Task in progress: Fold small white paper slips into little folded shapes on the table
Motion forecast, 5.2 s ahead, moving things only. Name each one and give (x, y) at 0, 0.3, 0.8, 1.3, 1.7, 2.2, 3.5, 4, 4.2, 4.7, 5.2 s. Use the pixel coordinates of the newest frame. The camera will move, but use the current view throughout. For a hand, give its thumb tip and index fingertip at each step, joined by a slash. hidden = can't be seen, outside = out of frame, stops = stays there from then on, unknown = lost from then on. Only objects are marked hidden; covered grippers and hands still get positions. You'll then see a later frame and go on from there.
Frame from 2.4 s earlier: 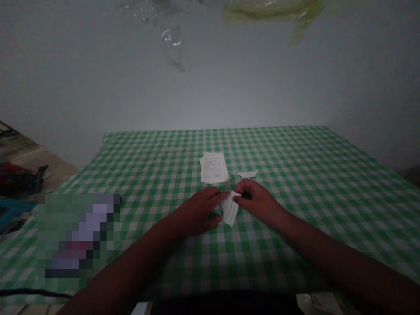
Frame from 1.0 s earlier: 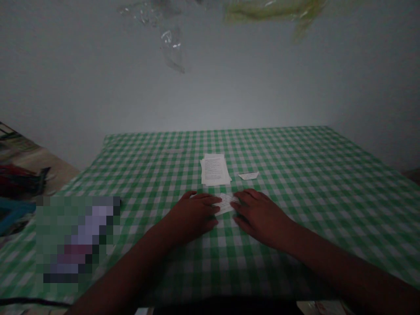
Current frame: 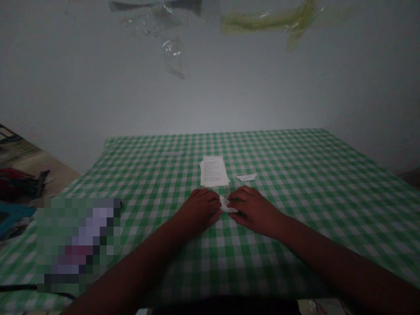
left hand: (220, 213)/(221, 210) (219, 209)/(220, 208) (219, 206)/(219, 206) (210, 203)/(219, 203) (209, 204)/(219, 204) (212, 208)/(219, 204) (214, 213)/(220, 203) (213, 213)/(219, 204) (214, 214)/(219, 205) (214, 214)/(223, 204) (227, 217)/(228, 214)
right hand: (231, 215)/(227, 209) (233, 206)/(233, 208) (230, 217)/(219, 211) (228, 232)/(216, 214) (227, 233)/(216, 215) (227, 232)/(216, 215) (227, 231)/(216, 214) (235, 225)/(226, 209) (240, 220)/(232, 206) (243, 207)/(241, 204) (231, 212)/(233, 210)

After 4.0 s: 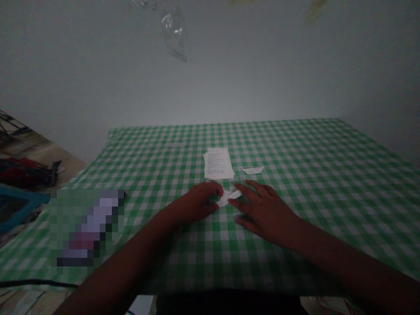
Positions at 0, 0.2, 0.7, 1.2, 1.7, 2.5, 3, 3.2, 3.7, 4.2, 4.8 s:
left hand: (216, 207)/(223, 198) (217, 207)/(223, 198) (217, 208)/(227, 198) (231, 211)/(232, 208) (227, 210)/(232, 206) (227, 211)/(232, 203) (226, 210)/(232, 202) (227, 213)/(232, 203) (224, 213)/(231, 204) stops
right hand: (240, 219)/(230, 202) (244, 214)/(236, 200) (248, 201)/(246, 198) (235, 205)/(237, 204) (240, 189)/(245, 188) (234, 200)/(240, 195) (235, 197)/(242, 193) (232, 210)/(237, 204) (228, 213)/(237, 205) (236, 192)/(243, 190) (233, 206)/(239, 203)

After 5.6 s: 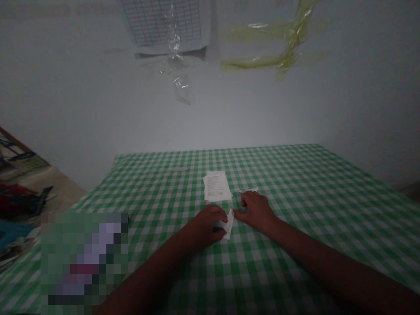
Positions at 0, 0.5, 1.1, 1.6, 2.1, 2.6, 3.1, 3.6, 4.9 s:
left hand: (222, 234)/(229, 224) (223, 238)/(231, 224) (223, 237)/(230, 223) (227, 235)/(230, 225) (228, 235)/(229, 225) (228, 237)/(228, 224) (228, 240)/(228, 225) (223, 232)/(229, 221) (221, 226)/(223, 221)
right hand: (235, 211)/(243, 208) (233, 227)/(240, 220) (231, 236)/(237, 226) (234, 216)/(241, 213) (234, 205)/(242, 207) (231, 232)/(237, 223) (234, 206)/(240, 206) (230, 220)/(225, 209) (232, 220)/(233, 219)

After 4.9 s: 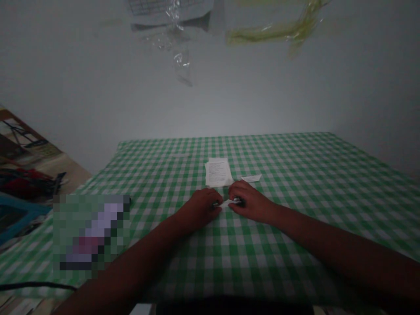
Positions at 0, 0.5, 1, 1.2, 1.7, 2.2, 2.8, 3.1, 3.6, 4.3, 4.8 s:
white paper slip folded into a triangle: (226, 203) (225, 201) (225, 200) (225, 200) (226, 197) (224, 194) (223, 194) (223, 193) (223, 196) (227, 200) (229, 201)
left hand: (220, 209)/(223, 205) (215, 203)/(218, 204) (216, 203)/(217, 202) (218, 205)/(217, 203) (219, 202)/(218, 204) (215, 198)/(215, 200) (215, 198)/(214, 199) (213, 197)/(213, 199) (214, 201)/(212, 203) (213, 207)/(230, 199) (214, 207)/(229, 200)
right hand: (232, 204)/(233, 203) (231, 203)/(232, 203) (231, 203)/(233, 203) (231, 203)/(232, 203) (232, 201)/(231, 197) (233, 197)/(234, 194) (232, 195)/(233, 198) (231, 195)/(233, 198) (231, 197)/(233, 198) (234, 201)/(231, 201) (238, 206)/(238, 207)

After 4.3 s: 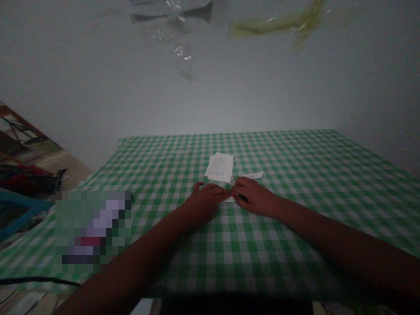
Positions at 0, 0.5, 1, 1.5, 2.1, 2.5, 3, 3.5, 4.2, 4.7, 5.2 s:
white paper slip folded into a triangle: (229, 198) (230, 199) (230, 203) (229, 203) (229, 203) (226, 209) (225, 206) (224, 208) (224, 208) (224, 211) (226, 211)
left hand: (214, 204)/(231, 197) (216, 205)/(231, 197) (216, 206)/(230, 206) (218, 207)/(232, 206) (217, 208)/(232, 207) (219, 211)/(228, 208) (225, 209)/(224, 213) (220, 205)/(220, 213) (222, 216)/(226, 209) (216, 213)/(225, 210) (218, 215)/(224, 213)
right hand: (236, 198)/(232, 199) (240, 204)/(239, 205) (238, 207)/(238, 206) (237, 206)/(237, 205) (235, 205)/(237, 203) (239, 192)/(236, 191) (228, 220)/(224, 217) (226, 213)/(226, 215) (230, 224)/(224, 218) (231, 228)/(226, 216) (231, 224)/(227, 217)

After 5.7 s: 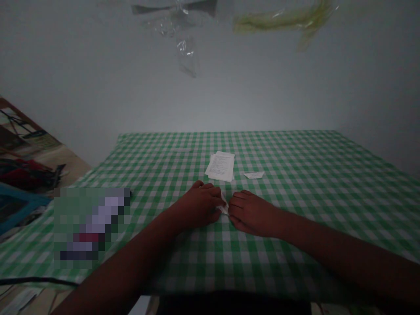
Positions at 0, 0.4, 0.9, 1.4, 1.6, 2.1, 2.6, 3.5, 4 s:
left hand: (218, 214)/(223, 210) (223, 211)/(223, 208) (226, 212)/(225, 210) (226, 212)/(229, 211) (227, 212)/(229, 210) (225, 211)/(227, 208) (227, 210)/(228, 208) (228, 210)/(229, 211) (224, 210)/(229, 212)
right hand: (230, 218)/(229, 216) (232, 213)/(232, 215) (234, 200)/(234, 202) (230, 212)/(232, 208) (230, 209)/(230, 208) (231, 201)/(230, 201) (231, 199)/(231, 199) (230, 203)/(238, 199) (235, 192)/(232, 191)

